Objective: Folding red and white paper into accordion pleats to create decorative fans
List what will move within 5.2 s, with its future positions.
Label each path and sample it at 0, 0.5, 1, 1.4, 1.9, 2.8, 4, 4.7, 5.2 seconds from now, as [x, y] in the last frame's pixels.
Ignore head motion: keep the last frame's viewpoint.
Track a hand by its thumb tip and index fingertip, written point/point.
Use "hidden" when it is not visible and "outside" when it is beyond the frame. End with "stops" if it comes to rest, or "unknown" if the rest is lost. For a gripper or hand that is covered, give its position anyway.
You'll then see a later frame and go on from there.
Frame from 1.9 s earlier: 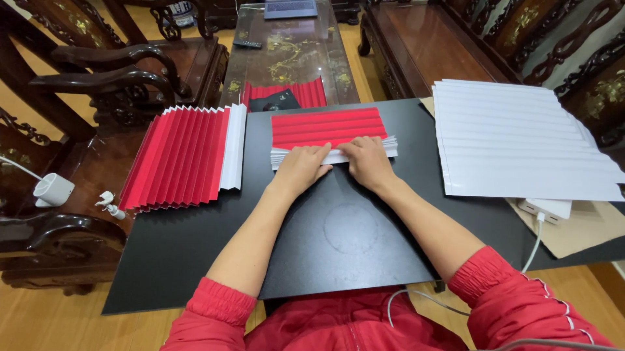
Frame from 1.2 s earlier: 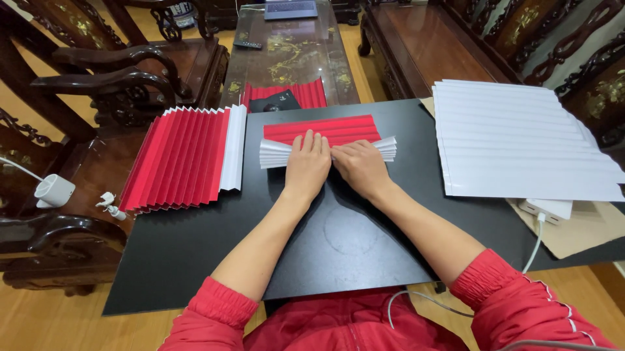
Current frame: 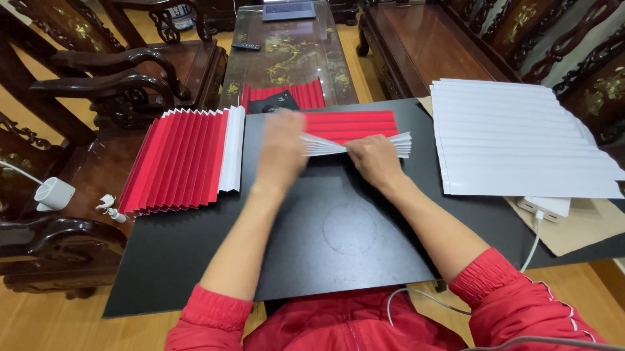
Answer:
red and white partly pleated paper sheet: [344, 135] [327, 135] [316, 135] [328, 136] [347, 129] [319, 97] [331, 137] stops
left hand: [296, 133]/[299, 113] [320, 151]/[320, 154] [311, 150]/[312, 153] [311, 151]/[312, 154] [273, 148]/[274, 157] [311, 125]/[313, 119] [306, 156]/[303, 158] [327, 154]/[324, 152] [313, 157]/[305, 144]
right hand: [351, 152]/[347, 151] [350, 149]/[345, 147] [358, 138]/[356, 110] [345, 149]/[338, 150] [364, 141]/[354, 141] [325, 156]/[316, 147] [353, 156]/[355, 158] [337, 165]/[328, 150] [336, 166]/[328, 150]

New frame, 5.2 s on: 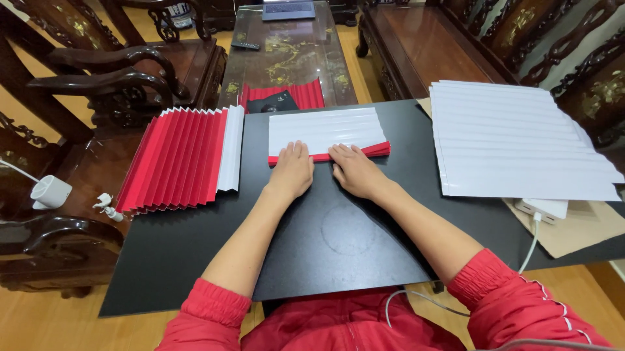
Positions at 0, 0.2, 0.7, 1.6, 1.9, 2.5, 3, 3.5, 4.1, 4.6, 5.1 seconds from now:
left hand: [312, 159]/[304, 146] [304, 153]/[289, 144] [323, 163]/[329, 151] [318, 160]/[324, 156] [323, 163]/[321, 152] [326, 159]/[334, 145] [327, 168]/[330, 153] [326, 157]/[326, 154] [316, 156]/[316, 160] [284, 153]/[287, 160] [324, 157]/[325, 140]
right hand: [335, 167]/[327, 152] [334, 167]/[327, 151] [331, 169]/[326, 151] [345, 155]/[355, 135] [338, 156]/[336, 149] [341, 152]/[340, 151] [336, 158]/[335, 154] [335, 163]/[331, 154] [344, 155]/[336, 152] [352, 153]/[346, 148] [337, 161]/[332, 158]

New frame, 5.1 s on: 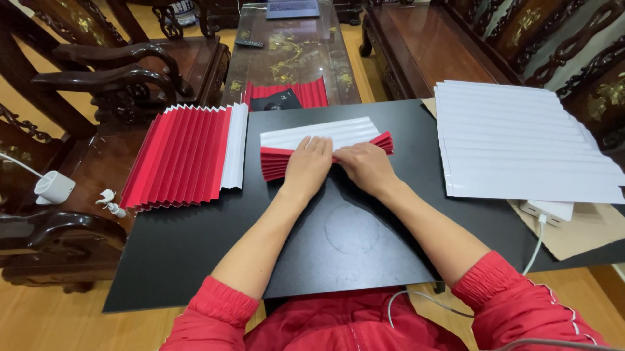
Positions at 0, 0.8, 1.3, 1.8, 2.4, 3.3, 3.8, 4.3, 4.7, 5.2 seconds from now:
red and white partly pleated paper sheet: [325, 143] [315, 141] [333, 139] [340, 137] [349, 136] [314, 141] [329, 139] [338, 136] [347, 123] [308, 70]
left hand: [328, 156]/[329, 140] [314, 157]/[314, 159] [316, 157]/[318, 152] [298, 154]/[299, 153] [276, 140]/[273, 124] [310, 162]/[313, 160] [312, 156]/[315, 150] [284, 143]/[284, 141] [323, 138]/[309, 154] [306, 127]/[301, 109]
right hand: [341, 160]/[336, 157] [373, 158]/[366, 123] [348, 153]/[344, 152] [355, 151]/[351, 150] [363, 152]/[358, 152] [370, 154]/[366, 153] [350, 152]/[346, 155] [357, 150]/[352, 152] [362, 140]/[353, 139] [322, 164]/[316, 149]

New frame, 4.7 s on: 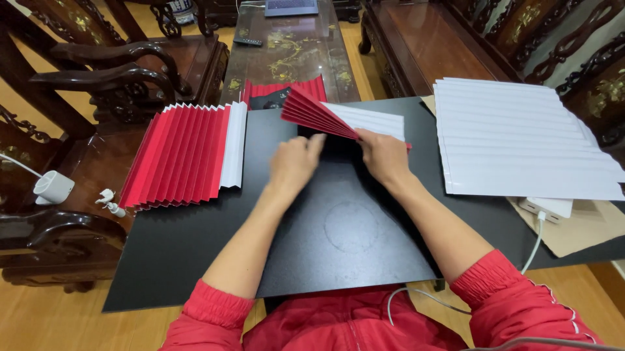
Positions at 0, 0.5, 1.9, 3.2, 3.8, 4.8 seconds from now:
red and white partly pleated paper sheet: [347, 121] [308, 68] [331, 139] stops
left hand: [322, 136]/[309, 152] [306, 125]/[300, 107] [312, 154]/[309, 148] [321, 168]/[330, 152] [311, 154]/[288, 144] [328, 170]/[333, 146]
right hand: [362, 138]/[353, 138] [322, 162]/[315, 147] [354, 153]/[353, 150] [373, 156]/[357, 130] [341, 163]/[335, 148] [351, 152]/[340, 152]

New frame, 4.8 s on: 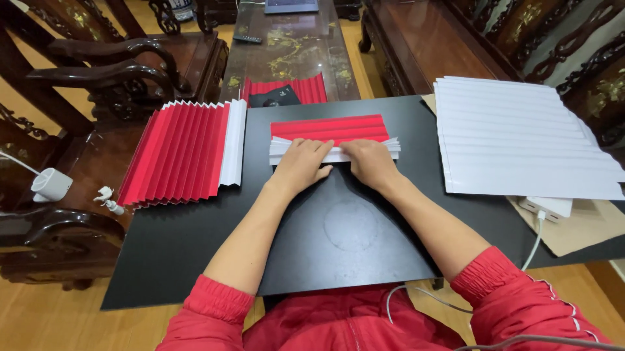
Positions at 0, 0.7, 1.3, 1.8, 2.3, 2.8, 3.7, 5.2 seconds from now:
red and white partly pleated paper sheet: [332, 139] [328, 142] [338, 136] [332, 140] [315, 136] [314, 137] [346, 135] [326, 141]
left hand: [328, 168]/[332, 144] [323, 158]/[322, 161] [283, 149]/[289, 153] [333, 165]/[328, 131] [311, 150]/[312, 156] [309, 154]/[311, 159] [275, 135]/[276, 130] [325, 162]/[321, 157]
right hand: [350, 150]/[339, 150] [338, 159]/[332, 158] [349, 150]/[343, 146] [342, 154]/[342, 158] [358, 146]/[350, 144] [363, 134]/[362, 110] [354, 152]/[353, 153] [342, 159]/[341, 155]

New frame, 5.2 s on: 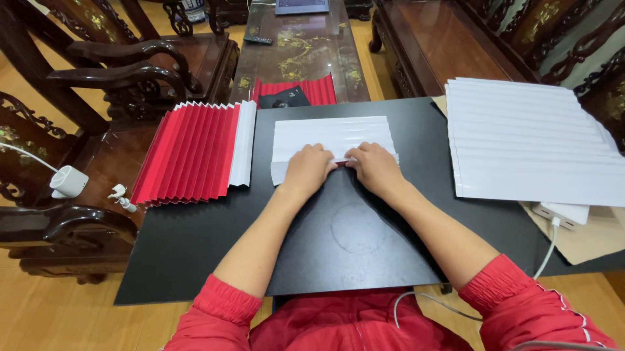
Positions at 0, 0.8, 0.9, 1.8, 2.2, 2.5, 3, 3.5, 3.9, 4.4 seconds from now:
left hand: [333, 165]/[329, 160] [307, 158]/[305, 163] [309, 157]/[308, 162] [314, 155]/[296, 145] [318, 153]/[313, 140] [336, 158]/[331, 143] [335, 162]/[332, 146] [305, 153]/[291, 142] [325, 154]/[329, 139] [335, 163]/[332, 160]
right hand: [350, 163]/[349, 158] [358, 158]/[359, 159] [358, 155]/[361, 156] [339, 167]/[335, 150] [338, 168]/[335, 150] [343, 159]/[344, 149] [341, 157]/[344, 144] [360, 148]/[372, 136] [358, 155]/[347, 141] [339, 162]/[342, 156]

